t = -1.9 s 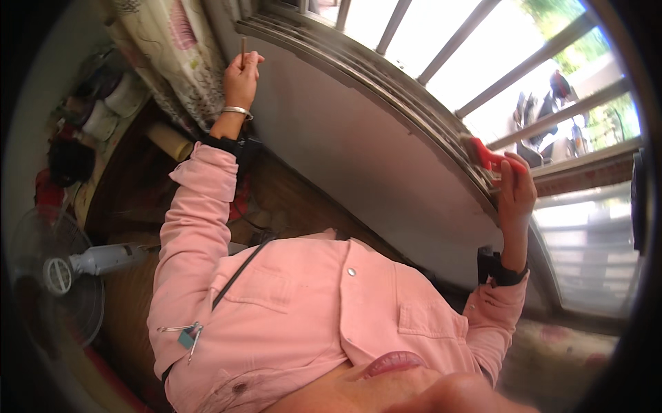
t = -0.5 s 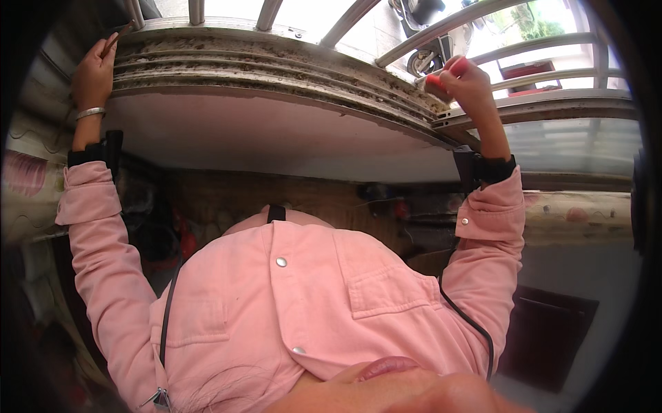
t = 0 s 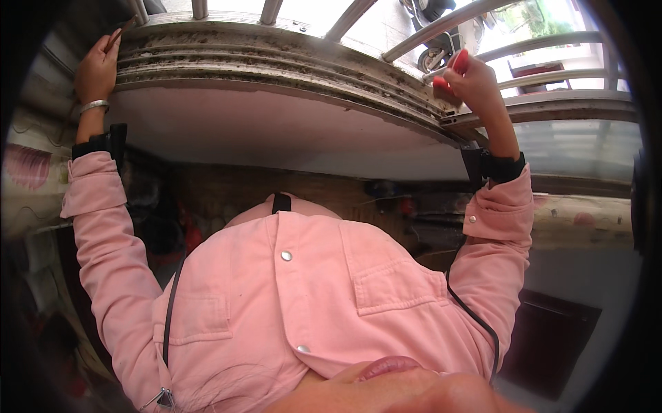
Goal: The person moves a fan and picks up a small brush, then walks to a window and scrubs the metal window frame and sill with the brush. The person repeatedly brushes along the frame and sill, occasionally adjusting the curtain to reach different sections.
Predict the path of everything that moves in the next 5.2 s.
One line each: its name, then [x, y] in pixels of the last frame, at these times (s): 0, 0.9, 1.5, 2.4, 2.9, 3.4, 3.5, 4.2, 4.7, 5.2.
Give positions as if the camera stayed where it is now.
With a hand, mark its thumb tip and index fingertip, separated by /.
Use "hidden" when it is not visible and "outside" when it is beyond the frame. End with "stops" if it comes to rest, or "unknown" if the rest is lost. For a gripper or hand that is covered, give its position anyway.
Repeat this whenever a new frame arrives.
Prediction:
red-handled paintbrush: [449, 78] [448, 68] [445, 94] [444, 92] [454, 86] [455, 93] [442, 94] [445, 88] [433, 85] [417, 51]
thin wooden stick: [109, 46] [119, 41] [114, 37] [116, 38] [113, 42] [115, 41] [118, 38] [120, 39] [118, 37] [123, 35]
left hand: [116, 36]/[116, 32] [128, 28]/[123, 38] [122, 28]/[119, 32] [122, 30]/[122, 29] [117, 36]/[119, 27] [121, 32]/[121, 25] [123, 31]/[124, 25] [124, 34]/[123, 30] [124, 30]/[122, 33] [129, 28]/[125, 34]
right hand: [447, 70]/[453, 70] [448, 63]/[450, 63] [439, 91]/[445, 91] [441, 86]/[444, 88] [450, 83]/[452, 83] [454, 89]/[457, 86] [438, 93]/[441, 90] [439, 80]/[445, 80] [425, 80]/[433, 84] [411, 43]/[420, 47]

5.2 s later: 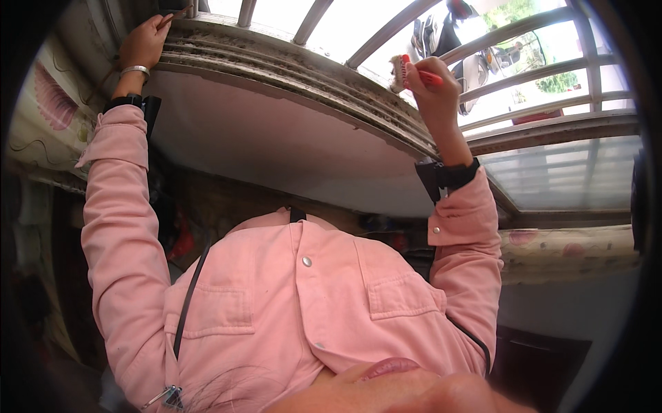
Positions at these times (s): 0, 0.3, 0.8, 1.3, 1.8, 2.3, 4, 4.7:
red-handled paintbrush: [414, 74] [409, 68] [404, 87] [403, 86] [374, 59] [348, 38] [441, 111] [384, 83]
right hand: [409, 67]/[417, 71] [406, 63]/[411, 68] [403, 85]/[412, 89] [400, 95]/[408, 90] [365, 66]/[370, 64] [329, 37]/[338, 40] [433, 102]/[436, 98] [390, 88]/[394, 87]

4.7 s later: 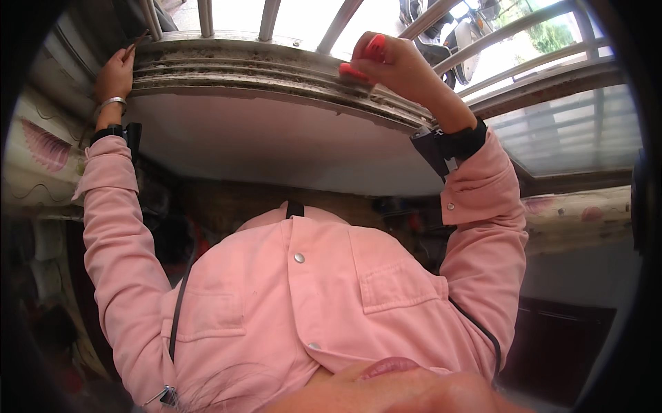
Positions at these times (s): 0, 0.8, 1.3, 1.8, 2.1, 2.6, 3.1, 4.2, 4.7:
red-handled paintbrush: [360, 64] [436, 89] [439, 96] [420, 83] [350, 62] [352, 65] [373, 42] [395, 52] [400, 95]
right hand: [367, 68]/[372, 67] [430, 92]/[438, 91] [436, 101]/[436, 101] [411, 82]/[413, 84] [349, 78]/[353, 77] [347, 77]/[353, 79] [367, 56]/[368, 53] [384, 45]/[381, 46] [385, 93]/[395, 99]

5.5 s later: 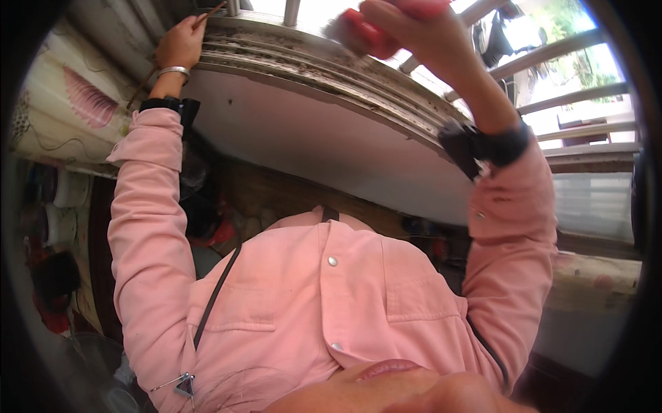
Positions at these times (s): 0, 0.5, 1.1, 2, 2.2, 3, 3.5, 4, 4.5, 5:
red-handled paintbrush: [378, 29] [409, 94] [215, 15] [361, 51] [315, 43] [325, 38] [339, 46] [295, 18] outside [302, 38]
thin wooden stick: [195, 26] [155, 54] [156, 203] [153, 249] [160, 250] [166, 260] [170, 268] [171, 271] [171, 279] [175, 284]
left hand: [199, 18]/[194, 22] [168, 39]/[168, 59] [157, 194]/[161, 206] [152, 240]/[161, 252] [157, 241]/[166, 254] [165, 249]/[174, 262] [167, 257]/[177, 269] [167, 261]/[177, 274] [168, 270]/[179, 281] [171, 274]/[182, 285]
right hand: [353, 20]/[361, 25] [382, 99]/[398, 108] [200, 14]/[219, 22] [329, 45]/[348, 53] [290, 49]/[309, 53] [297, 40]/[319, 50] [310, 47]/[330, 52] [264, 29]/[286, 29] outside [270, 38]/[288, 43]

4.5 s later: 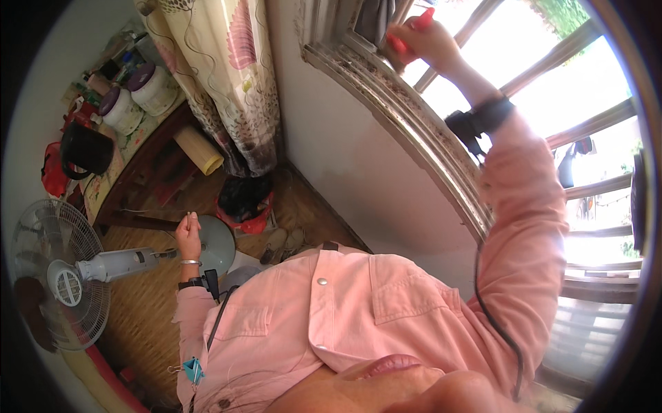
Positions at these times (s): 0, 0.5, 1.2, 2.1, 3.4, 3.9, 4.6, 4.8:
red-handled paintbrush: [405, 37] [418, 98] [373, 52] hidden [537, 339] [537, 333] [536, 331] [533, 319]
thin wooden stick: [189, 223] [190, 229] [181, 250] [192, 181] [398, 105] [370, 87] stops
left hand: [193, 213]/[195, 229] [193, 219]/[195, 234] [183, 240]/[188, 253] [204, 175]/[210, 187] [414, 102]/[405, 100] [377, 85]/[380, 81] [374, 86]/[373, 83] [379, 86]/[378, 83]
right hand: [391, 32]/[399, 44] [397, 85]/[406, 96] [351, 54]/[364, 60] [516, 82]/[511, 89] [542, 336]/[545, 336] [553, 332]/[544, 332] [552, 326]/[542, 325] [553, 316]/[542, 318]

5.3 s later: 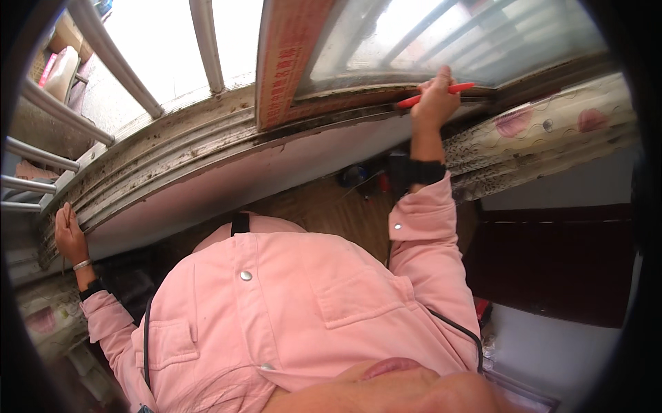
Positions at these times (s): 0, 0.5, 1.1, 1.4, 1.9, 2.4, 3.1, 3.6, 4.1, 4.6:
red-handled paintbrush: [426, 97] [438, 98] [435, 97] [390, 104] [412, 93] [352, 114] [266, 135] [309, 117] [126, 157] [446, 136]
right hand: [448, 68]/[436, 77] [457, 72]/[445, 80] [463, 68]/[451, 83] [411, 64]/[401, 77] [404, 80]/[406, 91] [351, 99]/[350, 111] [261, 121]/[266, 132] [299, 109]/[307, 122] [110, 140]/[132, 151] [460, 117]/[449, 126]

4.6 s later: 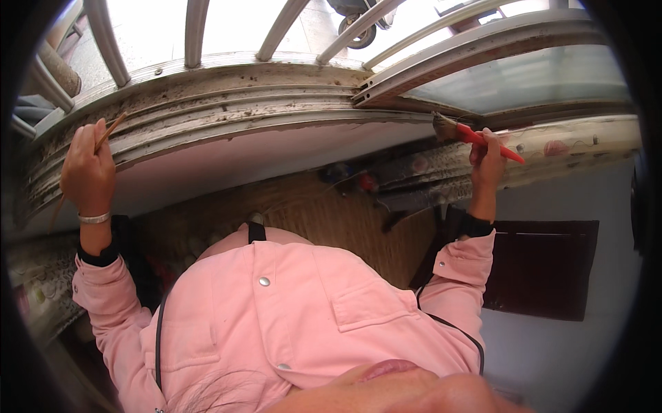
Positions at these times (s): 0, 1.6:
red-handled paintbrush: [476, 138] [442, 111]
thin wooden stick: [95, 151] [86, 164]
left hand: [102, 122]/[96, 135] [88, 144]/[84, 145]
right hand: [487, 129]/[478, 133] [443, 99]/[436, 103]

